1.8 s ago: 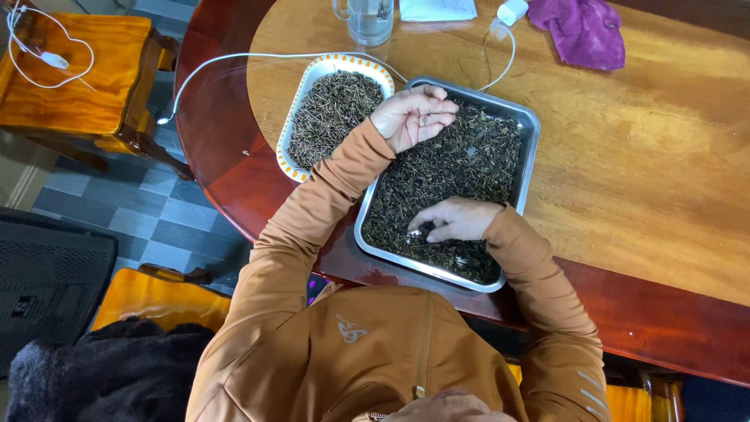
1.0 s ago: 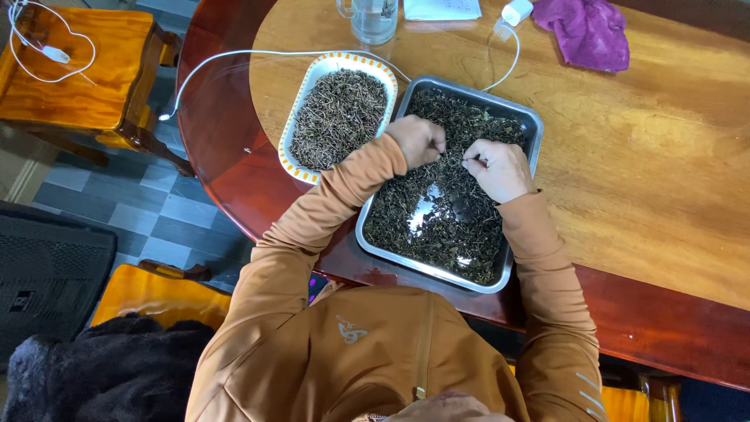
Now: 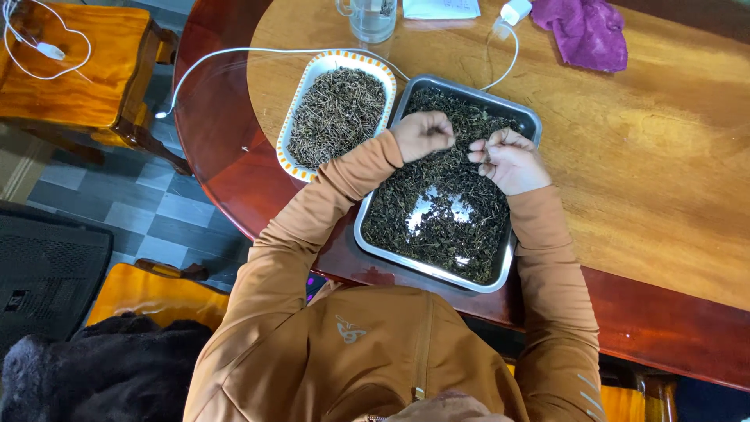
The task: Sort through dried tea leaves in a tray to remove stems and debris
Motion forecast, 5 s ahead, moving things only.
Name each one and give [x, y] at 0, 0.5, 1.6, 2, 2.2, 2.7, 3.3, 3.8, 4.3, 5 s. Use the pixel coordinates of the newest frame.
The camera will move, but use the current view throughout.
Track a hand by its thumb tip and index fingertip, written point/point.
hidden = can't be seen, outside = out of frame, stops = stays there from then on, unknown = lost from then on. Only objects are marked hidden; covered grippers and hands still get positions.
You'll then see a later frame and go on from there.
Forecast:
left hand: [453, 142]/[453, 137] [454, 142]/[458, 134] [440, 159]/[439, 156] [444, 167]/[442, 165] [441, 169]/[441, 167] [446, 152]/[444, 148] [443, 131]/[452, 129] [457, 178]/[459, 174] stops
right hand: [487, 149]/[489, 143] [470, 168]/[469, 158] [453, 167]/[451, 161] [474, 150]/[474, 147] [468, 157]/[466, 153] [450, 176]/[450, 164] [495, 138]/[492, 152] [503, 137]/[500, 138] [471, 173]/[470, 167] [473, 156]/[472, 153]

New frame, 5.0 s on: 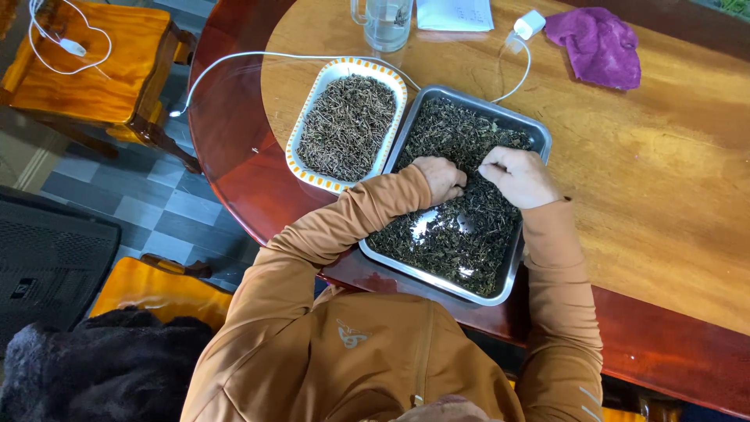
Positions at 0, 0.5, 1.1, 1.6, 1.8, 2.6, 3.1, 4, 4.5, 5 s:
left hand: [461, 191]/[463, 187] [460, 186]/[459, 184] [468, 151]/[472, 154] [473, 148]/[467, 155] [487, 228]/[473, 228] [366, 313]/[399, 306] [337, 253]/[359, 247] [423, 256]/[442, 243] [425, 164]/[425, 164] [426, 175]/[424, 173]
right hand: [482, 168]/[480, 164] [503, 141]/[500, 140] [512, 184]/[510, 183] [487, 187]/[491, 177] [475, 184]/[480, 177] [504, 156]/[503, 148] [481, 175]/[482, 166] [476, 171]/[476, 171] [470, 177]/[471, 170] [492, 156]/[491, 153]

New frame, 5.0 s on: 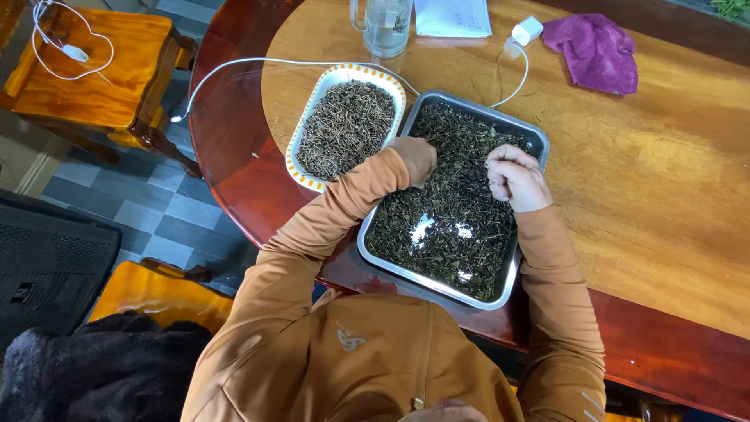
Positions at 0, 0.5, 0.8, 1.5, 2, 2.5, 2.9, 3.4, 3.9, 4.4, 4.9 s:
small bunch of tea stems: hidden [440, 148] [431, 140] hidden hidden hidden hidden [436, 169] [438, 166] [439, 163] [441, 160]
left hand: [424, 182]/[422, 180] [453, 158]/[454, 159] [451, 126]/[457, 128] [443, 191]/[448, 180] [446, 180]/[447, 174] [454, 159]/[453, 164] [465, 162]/[459, 167] [462, 176]/[461, 175] [456, 167]/[455, 173] [460, 147]/[456, 160] [457, 160]/[456, 158]
right hand: [490, 163]/[489, 160] [488, 167]/[488, 164] [461, 188]/[459, 181] [464, 179]/[463, 174] [505, 166]/[500, 157] [511, 149]/[502, 158] [500, 156]/[500, 159] [494, 167]/[486, 170] [483, 178]/[474, 176] [440, 192]/[442, 175] [466, 157]/[464, 162]

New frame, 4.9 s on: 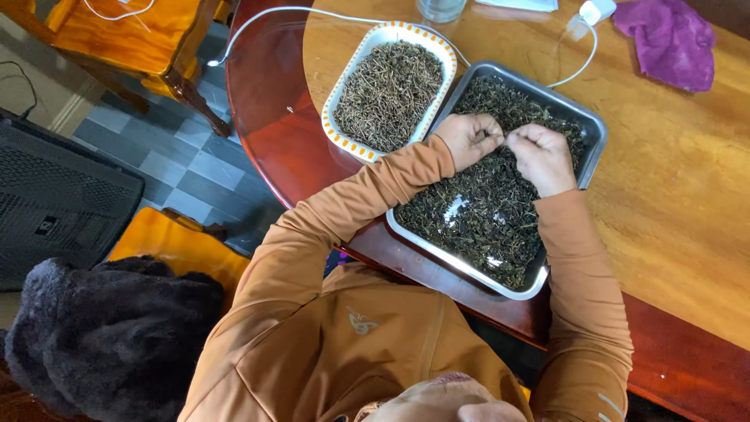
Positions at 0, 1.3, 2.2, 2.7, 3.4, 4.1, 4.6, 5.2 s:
small bunch of tea stems: [483, 136] [475, 122] [482, 139] [473, 131] [476, 133] [472, 125] [473, 129] [474, 133]
left hand: [501, 138]/[500, 136] [498, 121]/[497, 124] [492, 128]/[489, 125] [505, 140]/[508, 134] [512, 146]/[510, 135] [503, 125]/[506, 120] [502, 132]/[505, 126] [502, 139]/[504, 135]
right hand: [510, 136]/[508, 141] [513, 149]/[518, 132] [513, 173]/[514, 170] [496, 159]/[498, 157] [513, 137]/[513, 149] [511, 151]/[512, 144] [525, 140]/[521, 142] [517, 194]/[520, 188]

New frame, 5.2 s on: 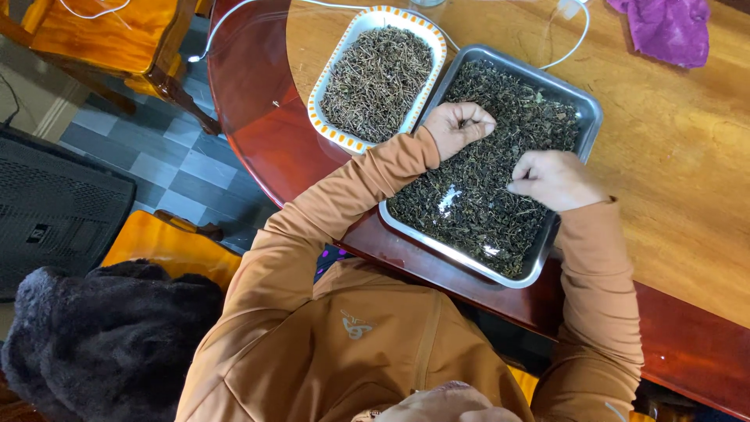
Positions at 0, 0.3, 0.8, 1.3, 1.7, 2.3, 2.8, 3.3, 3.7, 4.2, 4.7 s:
small bunch of tea stems: [466, 123] [466, 125] [475, 142] hidden hidden hidden hidden hidden hidden hidden hidden
left hand: [494, 129]/[497, 124] [494, 130]/[496, 125] [499, 154]/[503, 147] [483, 182]/[485, 175] [478, 176]/[482, 177] [481, 183]/[473, 177] [496, 157]/[494, 156] [494, 130]/[496, 129] [494, 125]/[493, 130] [491, 121]/[477, 129] [494, 136]/[492, 131]
right hand: [511, 184]/[514, 178] [506, 195]/[509, 191] [511, 158]/[510, 165] [500, 189]/[503, 178] [504, 163]/[503, 162] [514, 145]/[521, 154] [537, 138]/[526, 139] [529, 141]/[522, 142] [541, 134]/[534, 136] [539, 183]/[542, 181] [508, 187]/[509, 182]

